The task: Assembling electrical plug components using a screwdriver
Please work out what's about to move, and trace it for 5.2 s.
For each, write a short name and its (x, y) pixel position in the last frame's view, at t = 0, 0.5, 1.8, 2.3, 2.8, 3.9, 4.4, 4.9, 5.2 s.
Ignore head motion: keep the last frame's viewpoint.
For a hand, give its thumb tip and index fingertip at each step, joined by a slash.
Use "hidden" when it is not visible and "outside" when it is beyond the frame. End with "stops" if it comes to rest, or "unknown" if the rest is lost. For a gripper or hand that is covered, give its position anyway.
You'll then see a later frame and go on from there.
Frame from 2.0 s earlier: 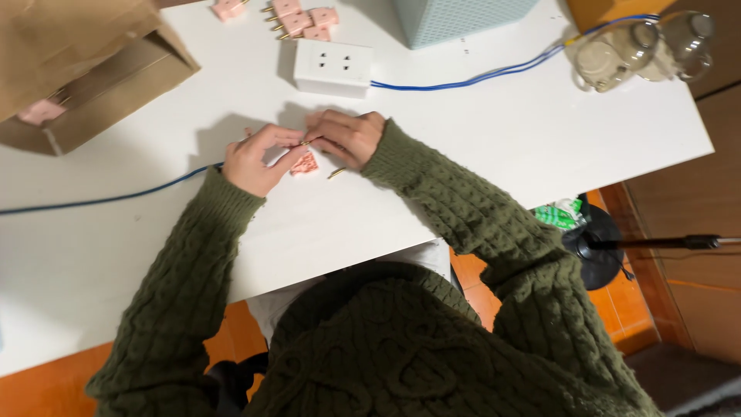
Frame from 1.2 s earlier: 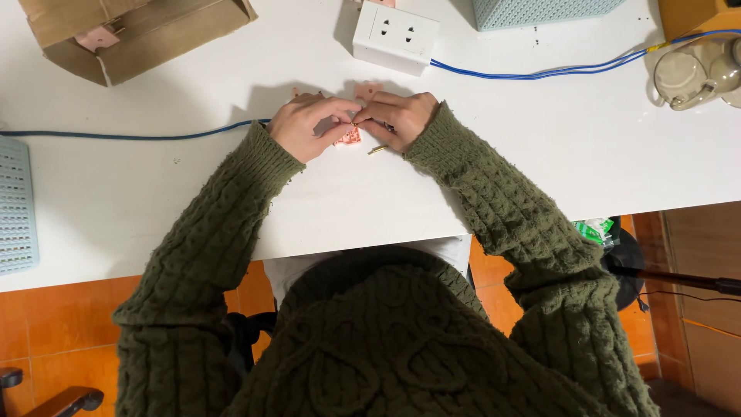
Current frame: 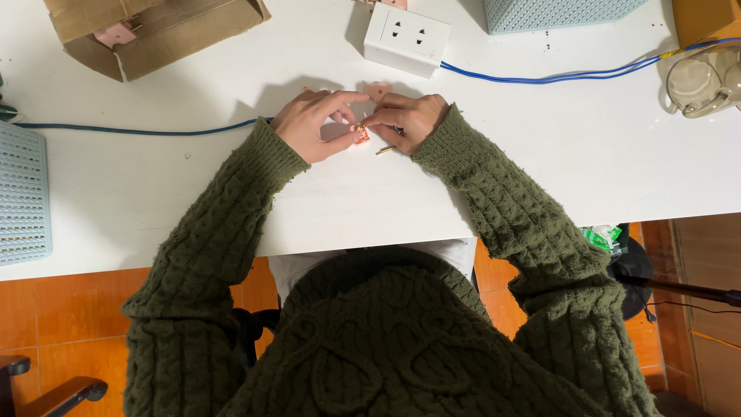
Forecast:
brass plug pin: (386, 149) (386, 149) (397, 101) (378, 93) (374, 99) (364, 120) stops
small screwdriver: (401, 131) (400, 127) (433, 101) (426, 104) (420, 111) (407, 123) stops
left hand: (359, 136)/(365, 100) (355, 144)/(364, 102) (390, 120)/(379, 127) (361, 94)/(363, 87) (370, 105)/(371, 92) (368, 124)/(366, 103) (367, 127)/(365, 95) (369, 130)/(365, 98) (363, 145)/(356, 104)
right hand: (370, 125)/(370, 126) (371, 125)/(372, 125) (407, 93)/(394, 98) (390, 91)/(378, 85) (376, 98)/(373, 95) (363, 124)/(366, 123) (361, 123)/(363, 122) (362, 126)/(364, 122) (367, 121)/(372, 120)

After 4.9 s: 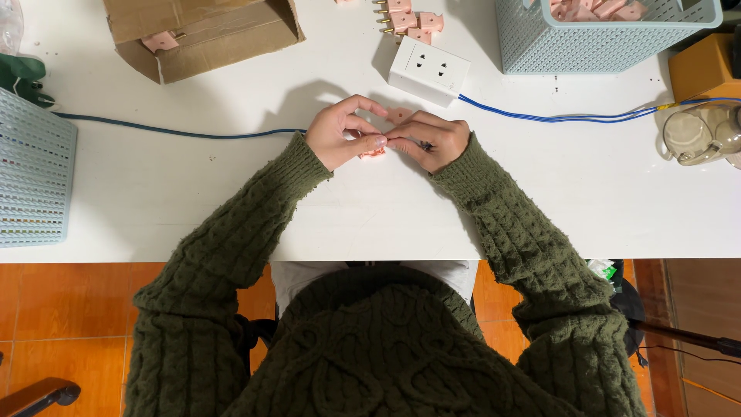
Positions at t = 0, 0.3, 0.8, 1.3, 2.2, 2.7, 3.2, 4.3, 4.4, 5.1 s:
small screwdriver: (427, 146) (423, 144) (415, 152) (416, 151) hidden hidden (427, 131) (415, 139) (411, 145) hidden
left hand: (388, 148)/(387, 118) (379, 161)/(377, 123) (370, 162)/(369, 132) (369, 157)/(369, 131) (367, 162)/(367, 126) (369, 162)/(370, 126) (383, 125)/(391, 124) (376, 165)/(371, 129) (367, 172)/(367, 135) (369, 161)/(370, 141)
right hand: (383, 143)/(385, 140) (387, 140)/(391, 139) (383, 149)/(379, 149) (387, 151)/(384, 152) (387, 134)/(384, 131) (383, 136)/(393, 128) (396, 119)/(395, 116) (381, 135)/(386, 132) (376, 146)/(382, 140) (373, 152)/(377, 149)

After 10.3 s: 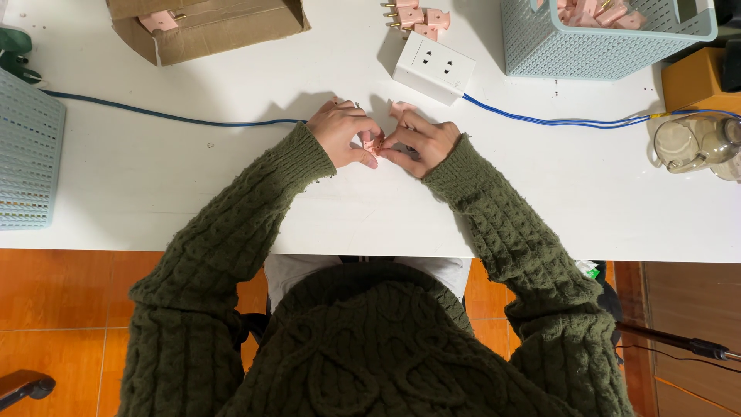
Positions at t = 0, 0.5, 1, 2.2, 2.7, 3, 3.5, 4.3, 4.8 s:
small pink cord clamp: hidden hidden hidden hidden hidden hidden (334, 104) (382, 138) (387, 146)
left hand: (376, 167)/(377, 138) (378, 166)/(376, 138) (378, 167)/(378, 138) (379, 168)/(379, 139) (375, 157)/(379, 121) (367, 127)/(366, 105) (333, 101)/(334, 88) (386, 148)/(381, 136) (389, 155)/(383, 144)
right hand: (378, 154)/(384, 148) (386, 150)/(389, 149) (383, 155)/(387, 149) (376, 155)/(389, 147) (426, 118)/(413, 110) (416, 111)/(417, 97) (403, 125)/(413, 102) stops

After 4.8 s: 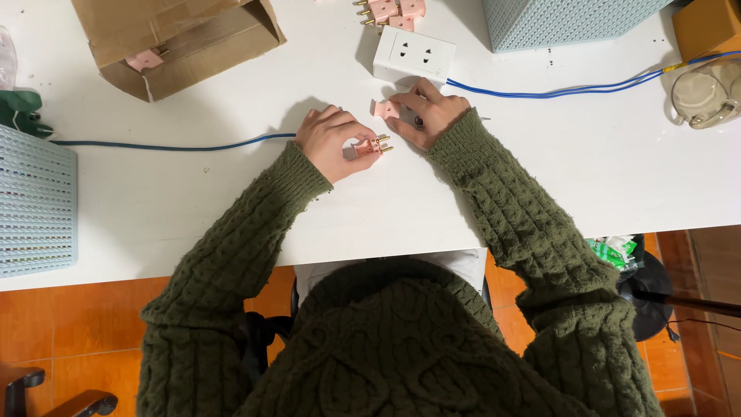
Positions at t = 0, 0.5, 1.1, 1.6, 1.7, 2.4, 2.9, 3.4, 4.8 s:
small screwdriver: (419, 122) (410, 116) (397, 109) stops
right hand: (389, 123)/(396, 97) (414, 109)/(391, 83) (389, 111)/(384, 92) (392, 113)/(389, 98) (392, 114)/(388, 99) stops

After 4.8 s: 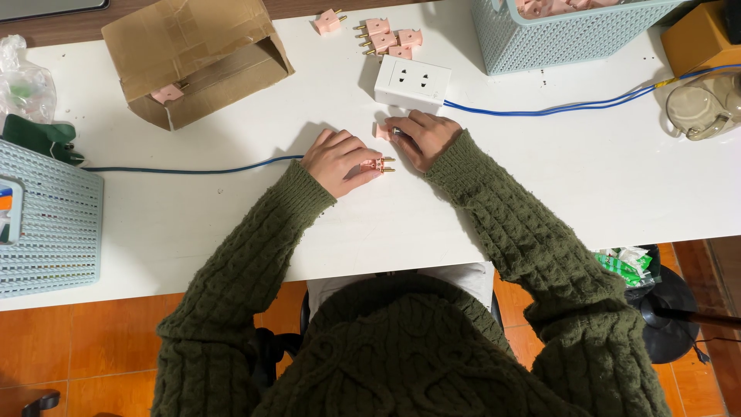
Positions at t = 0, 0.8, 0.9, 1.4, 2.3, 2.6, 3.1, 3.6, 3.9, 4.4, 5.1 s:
pink plug cover half: (383, 131) (383, 131) (383, 131) (383, 131) (385, 134) (381, 140) (375, 154) (369, 165) (369, 165) (374, 148) (376, 149)
small screwdriver: (397, 131) (397, 132) (397, 133) (397, 132) (404, 132) (402, 136) (394, 146) (387, 156) (387, 159) (397, 142) (399, 141)
left hand: (379, 174)/(378, 158) (379, 174)/(377, 157) (379, 175)/(377, 158) (379, 175)/(378, 158) (369, 173)/(366, 136) (345, 134)/(350, 122) (325, 121)/(339, 113) (335, 127)/(344, 117) (339, 135)/(347, 119) (341, 144)/(345, 123) (343, 143)/(345, 126)
right hand: (394, 136)/(389, 124) (394, 137)/(390, 125) (394, 137)/(391, 124) (394, 136)/(391, 125) (387, 146)/(396, 125) (386, 156)/(393, 135) (381, 162)/(383, 143) (374, 173)/(376, 153) (374, 175)/(376, 154) (378, 165)/(379, 142) (379, 158)/(385, 140)

